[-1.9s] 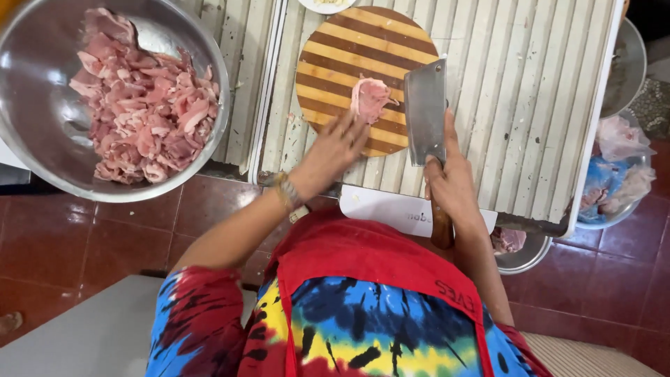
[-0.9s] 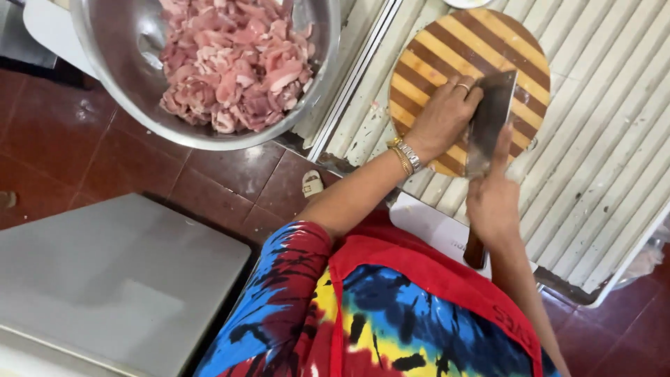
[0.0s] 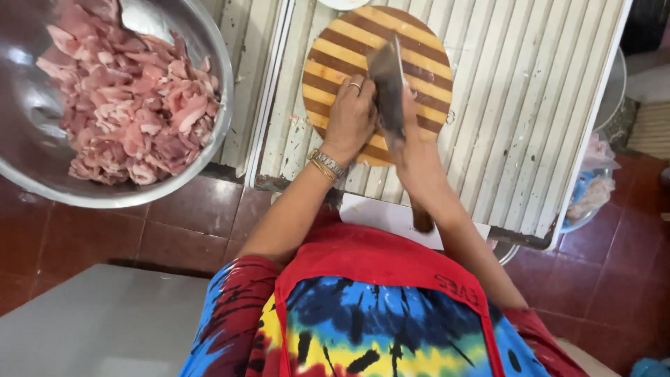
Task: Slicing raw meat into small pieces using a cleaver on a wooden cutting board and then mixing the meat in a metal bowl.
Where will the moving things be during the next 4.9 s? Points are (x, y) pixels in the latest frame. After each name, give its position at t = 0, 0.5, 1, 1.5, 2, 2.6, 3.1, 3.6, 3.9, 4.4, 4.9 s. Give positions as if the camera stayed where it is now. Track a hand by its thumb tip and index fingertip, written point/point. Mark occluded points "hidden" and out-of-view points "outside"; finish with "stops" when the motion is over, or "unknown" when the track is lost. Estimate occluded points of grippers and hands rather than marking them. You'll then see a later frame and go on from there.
cleaver with wooden handle: (390, 105) (388, 105) (365, 87) (452, 107) (369, 120) (292, 117) (392, 141) (441, 137) (394, 131) (355, 89) (432, 89)
pink meat slice with fat edge: (394, 96) (403, 89) (408, 86) (373, 119) (346, 114) hidden hidden hidden hidden hidden hidden
small pink meat piece: hidden hidden hidden hidden hidden hidden (87, 69) (379, 113) (363, 106) hidden hidden
left hand: (369, 101)/(372, 92) (373, 121)/(370, 105) (354, 118)/(351, 99) (362, 118)/(362, 109) (346, 101)/(340, 83) (81, 153)/(101, 118) (62, 62)/(96, 77) (367, 97)/(370, 96) (361, 98)/(365, 84) (351, 113)/(350, 111) (332, 113)/(337, 108)
right hand: (402, 136)/(409, 86) (405, 151)/(404, 101) (383, 137)/(376, 82) (459, 139)/(475, 86) (382, 151)/(388, 92) (306, 149)/(313, 79) (399, 167)/(416, 107) (439, 166)/(466, 116) (401, 168)/(414, 111) (365, 134)/(365, 80) (428, 124)/(463, 71)

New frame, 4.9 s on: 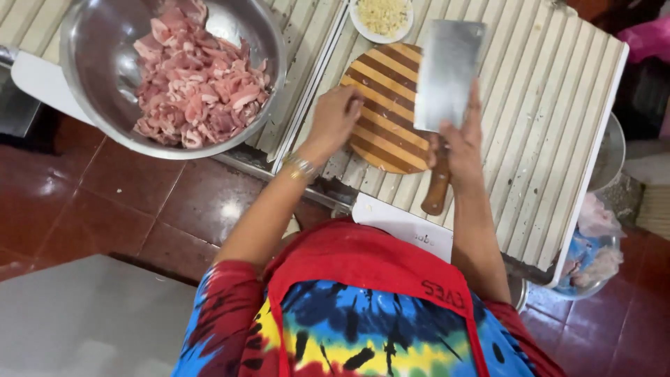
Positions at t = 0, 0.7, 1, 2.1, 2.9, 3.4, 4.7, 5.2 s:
cleaver with wooden handle: (446, 94) (429, 123) (401, 126) (428, 109) (421, 102) (466, 109) (449, 125) (450, 123)
small pink meat piece: hidden (388, 123) (388, 105) hidden hidden hidden hidden hidden
handful of large pink meat slices: (176, 21) (176, 21) (176, 21) (176, 21) (158, 2) (368, 46) (385, 82) (385, 82)
dark red meat slice: hidden hidden hidden hidden hidden (211, 47) (211, 47) (240, 60)
left hand: (361, 108)/(365, 106) (380, 129)/(383, 120) (392, 90)/(397, 91) (166, 47)/(141, 25) outside (364, 33)/(376, 26) (120, 63)/(117, 70) (209, 62)/(206, 53)
right hand: (441, 123)/(472, 82) (425, 159)/(450, 111) (408, 157)/(422, 109) (423, 132)/(454, 99) (416, 125)/(442, 87) (444, 133)/(481, 119) (438, 140)/(472, 123) (435, 140)/(472, 130)

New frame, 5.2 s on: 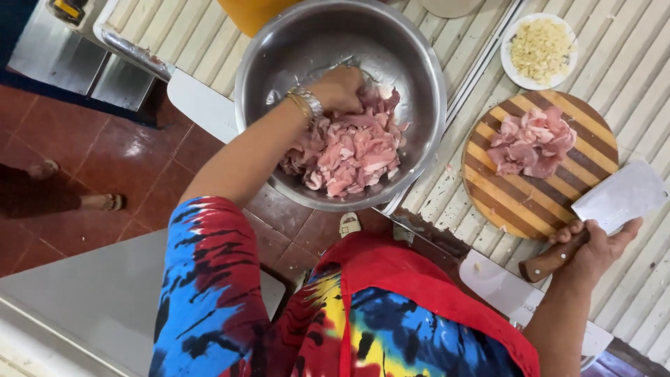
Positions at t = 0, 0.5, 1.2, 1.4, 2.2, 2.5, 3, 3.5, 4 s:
cleaver with wooden handle: (611, 207) (613, 206) (611, 206) (608, 207) (596, 209) stops
pile of sliced raw meat: (348, 150) (348, 150) (358, 162) (359, 154) (369, 130) (372, 127) (361, 128) (365, 115) (357, 124)
dark red meat slice: (377, 102) (403, 107) (540, 181) stops
left hand: (355, 109)/(356, 102) (427, 89)/(417, 86) (360, 162)/(386, 128) (364, 117)/(379, 104) (337, 118)/(360, 107) (325, 100)/(366, 82) (349, 85)/(356, 92) (323, 87)/(331, 78) (350, 62)/(349, 64)
right hand: (588, 224)/(639, 220) (589, 224)/(640, 212) (589, 225)/(638, 209) (590, 225)/(642, 214) (588, 227)/(627, 210) (591, 225)/(609, 216) (588, 226)/(624, 207) (588, 223)/(586, 231) (588, 225)/(588, 230)

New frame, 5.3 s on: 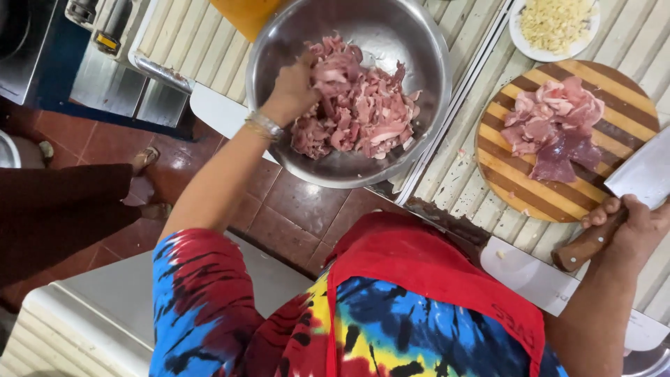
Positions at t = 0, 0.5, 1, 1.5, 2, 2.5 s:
cleaver with wooden handle: (636, 182) (639, 180) (635, 183) (639, 185) (638, 188) (658, 178)
pile of sliced raw meat: (356, 105) (358, 100) (337, 116) (360, 107) (353, 108) (353, 108)
fatty pale meat strip: hidden hidden (322, 41) (310, 54) (301, 64) (462, 106)
left hand: (316, 93)/(321, 58) (370, 108)/(381, 102) (316, 39)/(312, 68) (338, 104)/(349, 75) (303, 68)/(295, 61) (457, 110)/(454, 113)
right hand: (625, 201)/(645, 194) (624, 201)/(669, 180) (624, 199)/(625, 205) (624, 205)/(669, 184) (625, 205)/(649, 196) (637, 206)/outside

